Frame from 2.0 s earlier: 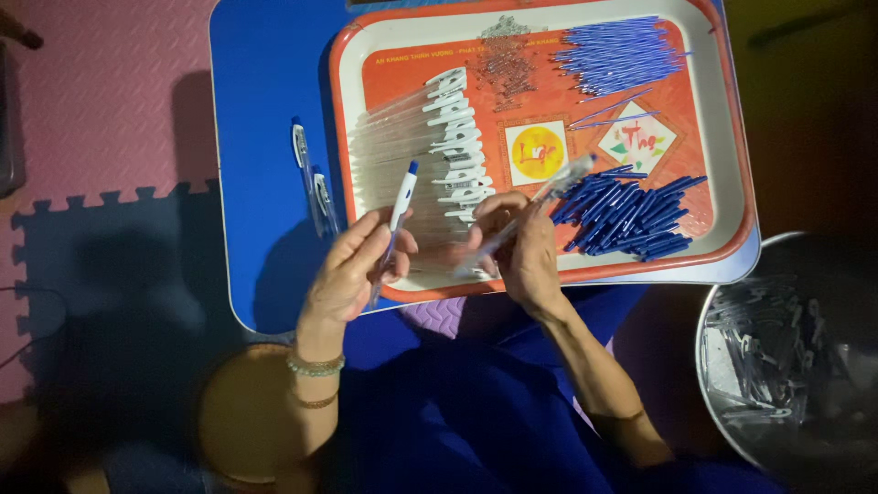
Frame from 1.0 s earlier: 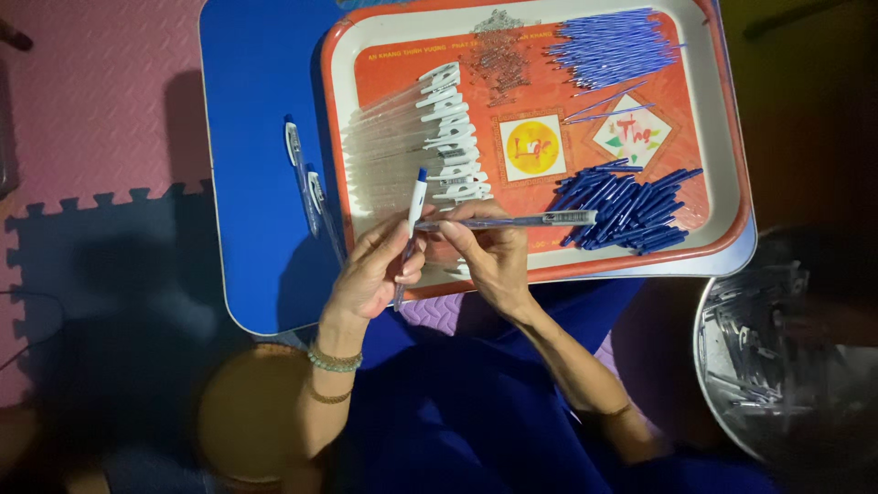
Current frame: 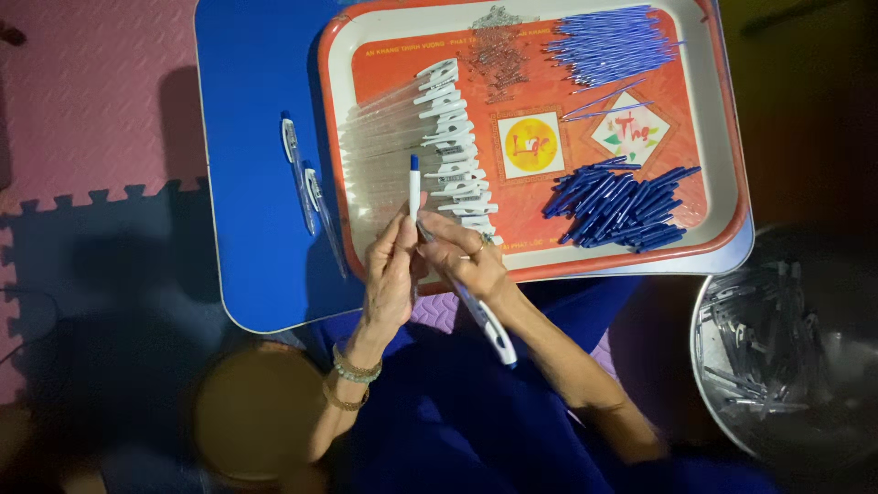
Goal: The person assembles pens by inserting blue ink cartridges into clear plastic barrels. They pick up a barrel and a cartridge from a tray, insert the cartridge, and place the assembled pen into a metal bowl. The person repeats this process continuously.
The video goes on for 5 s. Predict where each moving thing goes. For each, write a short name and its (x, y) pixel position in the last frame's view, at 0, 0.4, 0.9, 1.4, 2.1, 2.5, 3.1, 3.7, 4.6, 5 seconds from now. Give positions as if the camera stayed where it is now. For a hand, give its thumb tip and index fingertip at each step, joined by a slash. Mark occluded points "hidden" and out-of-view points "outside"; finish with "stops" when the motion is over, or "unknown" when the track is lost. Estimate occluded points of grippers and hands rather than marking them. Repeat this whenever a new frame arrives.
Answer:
clear pen with white clip and blue button: (466, 295) (543, 218) (515, 164) (613, 127) (604, 137) (599, 175) (540, 190) (644, 104) (688, 149) (688, 156)
clear pen barrel with white clip: (413, 220) (423, 241) (436, 259) (443, 268) (453, 291) (454, 293) (456, 288) (455, 290) (447, 81) (443, 42)
dark blue pen plunger: hidden hidden hidden (533, 180) (534, 194) (576, 196) (541, 215) (503, 235) stops
thin blue ink cartridge: hidden hidden hidden (498, 215) (503, 231) (501, 231) (500, 232) (558, 156) (606, 128) (606, 128)
left hand: (410, 221)/(418, 194) (420, 225)/(443, 237) (442, 243)/(465, 243) (452, 258)/(472, 232) (475, 270)/(496, 237) (473, 264)/(494, 233) (474, 257)/(496, 234) (475, 260)/(497, 239) (458, 69)/(468, 91) (471, 72)/(462, 79)
right hand: (422, 242)/(426, 238) (489, 197)/(467, 217) (479, 183)/(467, 195) (578, 138)/(557, 145) (569, 151)/(553, 157) (578, 187)/(581, 185) (507, 213)/(506, 232) (610, 108)/(597, 141) (661, 149)/(656, 144) (662, 159)/(653, 155)

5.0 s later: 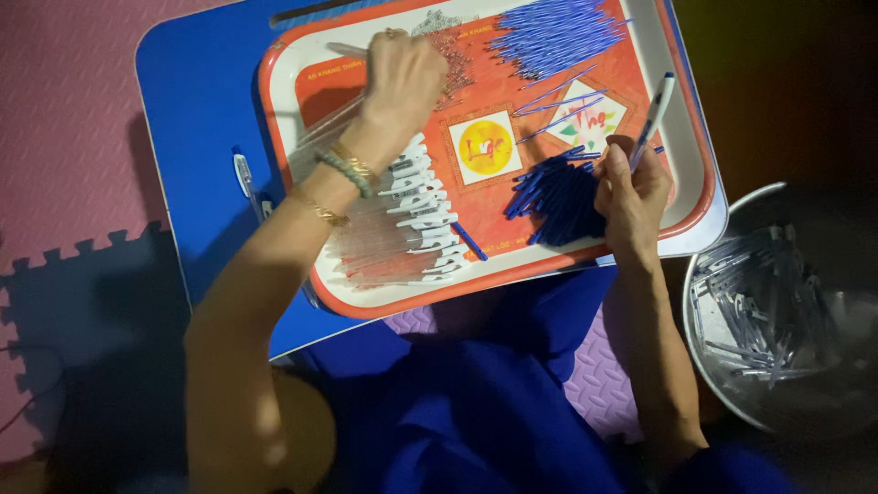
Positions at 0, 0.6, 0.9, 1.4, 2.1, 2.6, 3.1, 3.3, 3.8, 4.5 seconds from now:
clear pen with white clip and blue button: (642, 140) (614, 156) (608, 160) (581, 165) (551, 191) (491, 206) (492, 207) (503, 232) (539, 208) (498, 151)
clear pen barrel with white clip: (377, 58) (344, 112) stops
clear pen barrel with white clip: (250, 192) (250, 192) (250, 192) (244, 210) (296, 247) (345, 262) (350, 263) (371, 253) (379, 274) (419, 317)
left hand: (418, 81)/(409, 90) (371, 129)/(373, 110) (292, 132)/(285, 110) (261, 212)/(245, 184) (341, 229)/(348, 199) (400, 248)/(405, 218) (418, 246)/(413, 222) (409, 245)/(404, 222) (420, 259)/(427, 238) (445, 316)/(453, 241)
right hand: (615, 147)/(608, 143) (585, 167)/(577, 160) (581, 170)/(573, 162) (557, 177)/(550, 177) (483, 207)/(489, 204) (417, 225)/(431, 213) (413, 223)/(430, 213) (418, 231)/(427, 223) (473, 200)/(454, 214) (470, 169)/(463, 186)

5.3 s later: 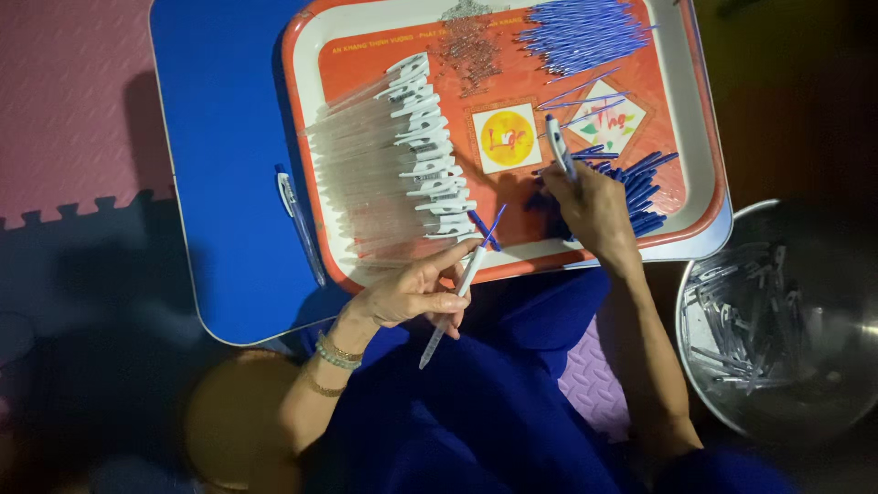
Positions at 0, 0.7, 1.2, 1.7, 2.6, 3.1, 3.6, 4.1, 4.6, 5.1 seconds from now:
clear pen with white clip and blue button: (567, 165) (552, 144) (618, 106) (654, 53) (488, 188) (504, 200) (504, 135) (462, 83) (561, 88) (515, 161)
clear pen barrel with white clip: (453, 305) (449, 304) (451, 298) (446, 149) (377, 66) (363, 68) stops
clear pen barrel with white clip: (300, 225) (300, 225) (300, 225) (300, 225) (300, 225) (300, 225) (300, 225) (305, 218) (263, 205) (379, 226)
dark blue pen plunger: (484, 231) (484, 231) (484, 231) (484, 231) (486, 226) (506, 226) (529, 225) stops
thin blue ink cartridge: (492, 228) (500, 211) (534, 170) (581, 116) stops
left hand: (465, 303)/(483, 240) (462, 300)/(479, 234) (460, 298)/(478, 235) (462, 148)/(470, 93) (389, 72)/(393, 55) (359, 67)/(375, 73) (333, 78)/(338, 46) (305, 214)/(283, 182) (275, 204)/(262, 175) (384, 223)/(394, 185)
right hand: (544, 178)/(546, 178) (522, 163)/(523, 190) (587, 110)/(576, 135) (626, 55)/(614, 80) (479, 219)/(488, 184) (513, 222)/(511, 200) (518, 146)/(512, 143) (476, 102)/(479, 97) (547, 84)/(512, 120) (435, 191)/(448, 177)

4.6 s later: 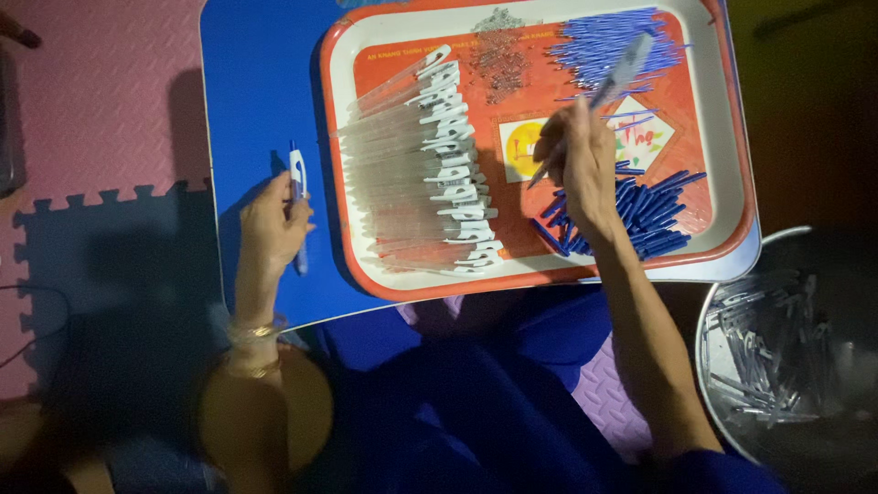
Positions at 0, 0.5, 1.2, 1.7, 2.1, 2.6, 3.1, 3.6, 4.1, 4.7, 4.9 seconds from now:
clear pen with white clip and blue button: (593, 107) (542, 176) (536, 195) (533, 201) (533, 206) (504, 290) (526, 166) (542, 143) (565, 176) (531, 188) (532, 188)
clear pen barrel with white clip: (299, 206) (410, 234) (430, 246) (437, 243) (440, 242) (443, 237) (461, 270) (468, 298) (463, 303) (447, 215) (453, 211)
dark blue pen plunger: hidden hidden hidden hidden hidden hidden hidden (500, 209) (554, 216) hidden hidden
left hand: (306, 204)/(295, 176) (409, 229)/(421, 193) (427, 236)/(444, 217) (439, 241)/(451, 218) (453, 241)/(451, 217) (453, 238)/(457, 204) (469, 270)/(482, 232) (474, 300)/(493, 222) (476, 297)/(493, 227) (459, 248)/(478, 211) (467, 230)/(471, 216)
right hand: (579, 103)/(541, 136) (461, 201)/(475, 188) (455, 211)/(471, 201) (452, 217)/(469, 206) (455, 221)/(474, 213) (454, 247)/(454, 249) (481, 193)/(473, 204) (515, 159)/(505, 181) (543, 192)/(555, 203) (505, 193)/(484, 205) (504, 187)/(484, 199)

